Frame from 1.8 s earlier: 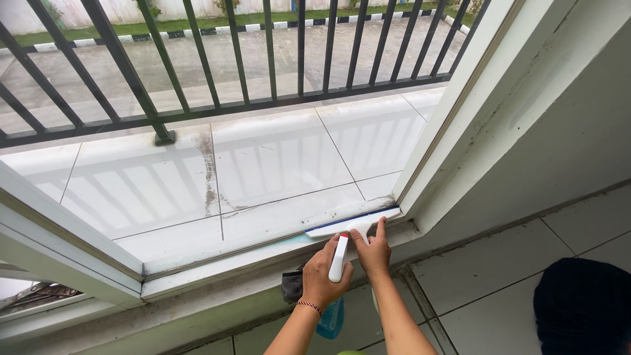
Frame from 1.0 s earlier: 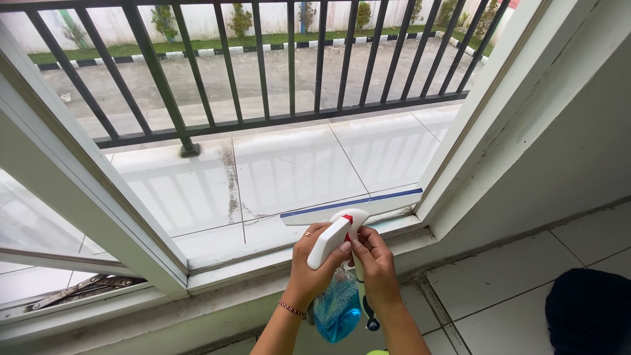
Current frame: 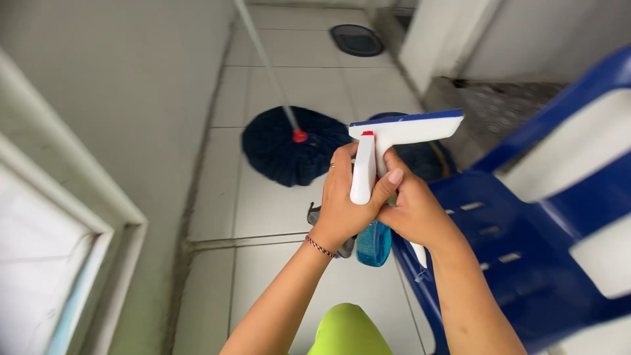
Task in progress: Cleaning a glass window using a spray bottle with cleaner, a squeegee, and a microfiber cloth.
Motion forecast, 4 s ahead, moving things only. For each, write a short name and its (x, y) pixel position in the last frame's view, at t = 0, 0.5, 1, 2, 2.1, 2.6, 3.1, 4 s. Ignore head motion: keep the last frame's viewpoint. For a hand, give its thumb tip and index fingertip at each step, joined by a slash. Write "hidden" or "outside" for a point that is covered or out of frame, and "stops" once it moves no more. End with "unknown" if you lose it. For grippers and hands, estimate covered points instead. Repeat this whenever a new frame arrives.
spray bottle of blue cleaner: (369, 205) (537, 216) (545, 210) (551, 207) (551, 207) (578, 225) hidden hidden
white squeegee with blue blade: (388, 140) (571, 177) (589, 182) (558, 216) (559, 217) (577, 243) hidden hidden
gray and yellow microfiber cloth: (323, 225) (439, 216) (443, 218) (445, 231) (445, 233) (461, 237) (311, 234) (180, 192)
left hand: (401, 174)/(366, 147) (573, 217)/(537, 183) (542, 227)/(536, 200) (520, 242)/(509, 223) (521, 244)/(508, 225) (475, 179)/(467, 191) (288, 198)/(290, 201) (159, 183)/(149, 180)
right hand: (363, 208)/(372, 144) (528, 221)/(554, 176) (542, 205)/(551, 198) (519, 212)/(536, 227) (518, 215)/(539, 232) (469, 218)/(476, 202) (326, 197)/(320, 197) (200, 135)/(192, 125)

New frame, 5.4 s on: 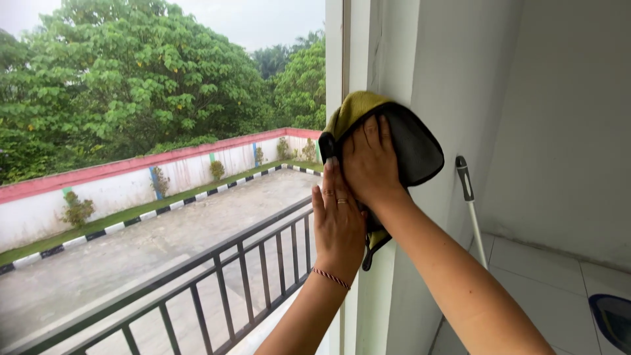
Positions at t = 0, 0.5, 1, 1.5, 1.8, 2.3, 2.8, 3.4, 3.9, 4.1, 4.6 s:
gray and yellow microfiber cloth: (383, 153) (372, 171) (378, 112) outside outside outside outside outside outside outside outside
left hand: (359, 212)/(341, 175) (362, 224)/(350, 193) (360, 170)/(351, 145) (376, 67)/(363, 30) outside outside outside outside outside outside unknown
right hand: (337, 146)/(350, 139) (345, 178)/(349, 163) (345, 117)/(350, 99) outside outside outside outside outside outside outside unknown

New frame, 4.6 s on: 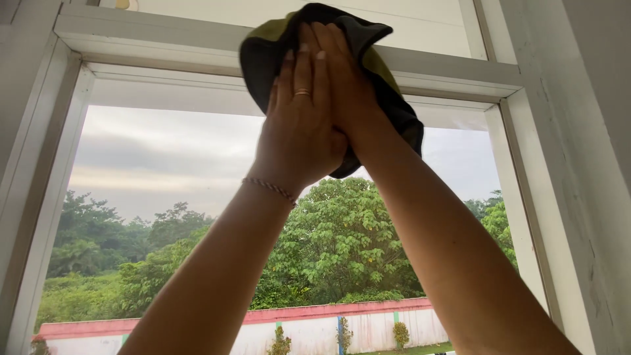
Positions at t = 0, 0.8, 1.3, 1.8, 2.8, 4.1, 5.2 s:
gray and yellow microfiber cloth: (333, 79) (501, 88) (307, 66) (227, 49) (237, 75) (206, 106) (224, 124)
left hand: (333, 123)/(318, 54) (471, 138)/(450, 76) (281, 107)/(236, 35) (195, 85)/(138, 13) (187, 110)/(171, 72) (138, 68)/(129, 59) (185, 98)/(196, 59)
right hand: (304, 57)/(303, 22) (458, 72)/(503, 25) (249, 25)/outside (157, 3)/outside (169, 22)/(185, 1) (155, 80)/(167, 47) (197, 75)/(202, 78)

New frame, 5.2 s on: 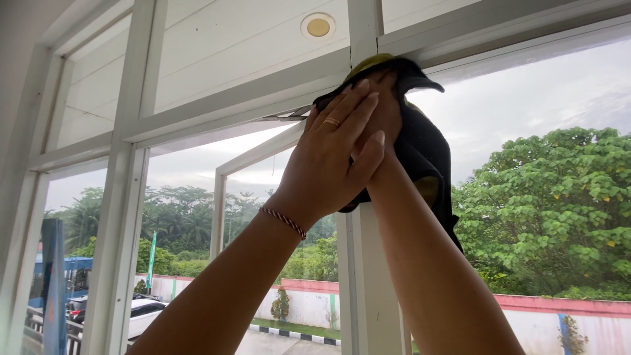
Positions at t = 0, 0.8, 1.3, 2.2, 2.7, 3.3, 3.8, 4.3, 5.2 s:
gray and yellow microfiber cloth: (396, 138) (405, 92) (411, 99) (402, 231) (412, 179) (416, 137) (421, 183) outside outside
left hand: (379, 135)/(379, 94) (397, 111)/(357, 82) (414, 120)/(359, 94) (362, 228)/(365, 202) (352, 212)/(368, 182) (389, 177)/(371, 153) (391, 246)/(376, 215) outside outside
right hand: (359, 94)/(363, 95) (353, 89)/(362, 34) (361, 98)/(386, 32) (357, 211)/(368, 160) (356, 186)/(352, 142) (371, 152)/(368, 133) (380, 163)/(402, 102) unknown

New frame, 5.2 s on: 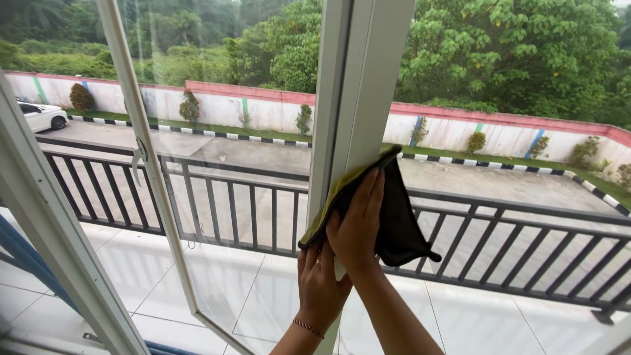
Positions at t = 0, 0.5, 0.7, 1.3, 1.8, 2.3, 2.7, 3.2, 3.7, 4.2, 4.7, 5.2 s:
gray and yellow microfiber cloth: (370, 212) (402, 141) (408, 145) (394, 311) (429, 249) (380, 328) outside (399, 325) outside outside outside outside
left hand: (357, 262)/(334, 234) (383, 214)/(362, 200) (379, 214)/(365, 203) (372, 348)/(363, 340) (413, 291)/(387, 284) outside/(351, 350) outside outside outside outside outside outside
right hand: (338, 208)/(371, 173) (365, 130)/(404, 93) (374, 142)/(403, 99) (361, 297)/(385, 281) (394, 214)/(415, 202) (355, 315)/(375, 305) outside (367, 307)/(387, 297) outside outside outside outside

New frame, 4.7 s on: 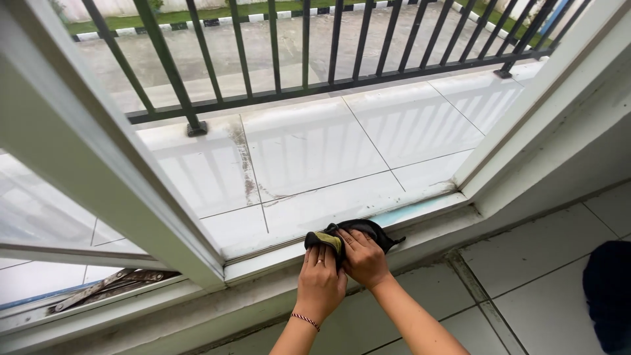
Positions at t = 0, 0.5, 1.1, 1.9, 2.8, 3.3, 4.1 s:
gray and yellow microfiber cloth: (350, 240) (367, 234) (399, 214) (387, 220) (385, 229) (276, 267) (246, 224)
left hand: (340, 270)/(331, 245) (358, 266)/(351, 241) (400, 246)/(399, 222) (380, 254)/(378, 234) (386, 255)/(383, 244) (286, 299)/(277, 285) (273, 298)/(257, 276)
right hand: (337, 249)/(336, 232) (356, 244)/(356, 228) (413, 217)/(415, 206) (386, 224)/(409, 211) (389, 242)/(400, 221) (286, 276)/(294, 248) (263, 269)/(259, 255)

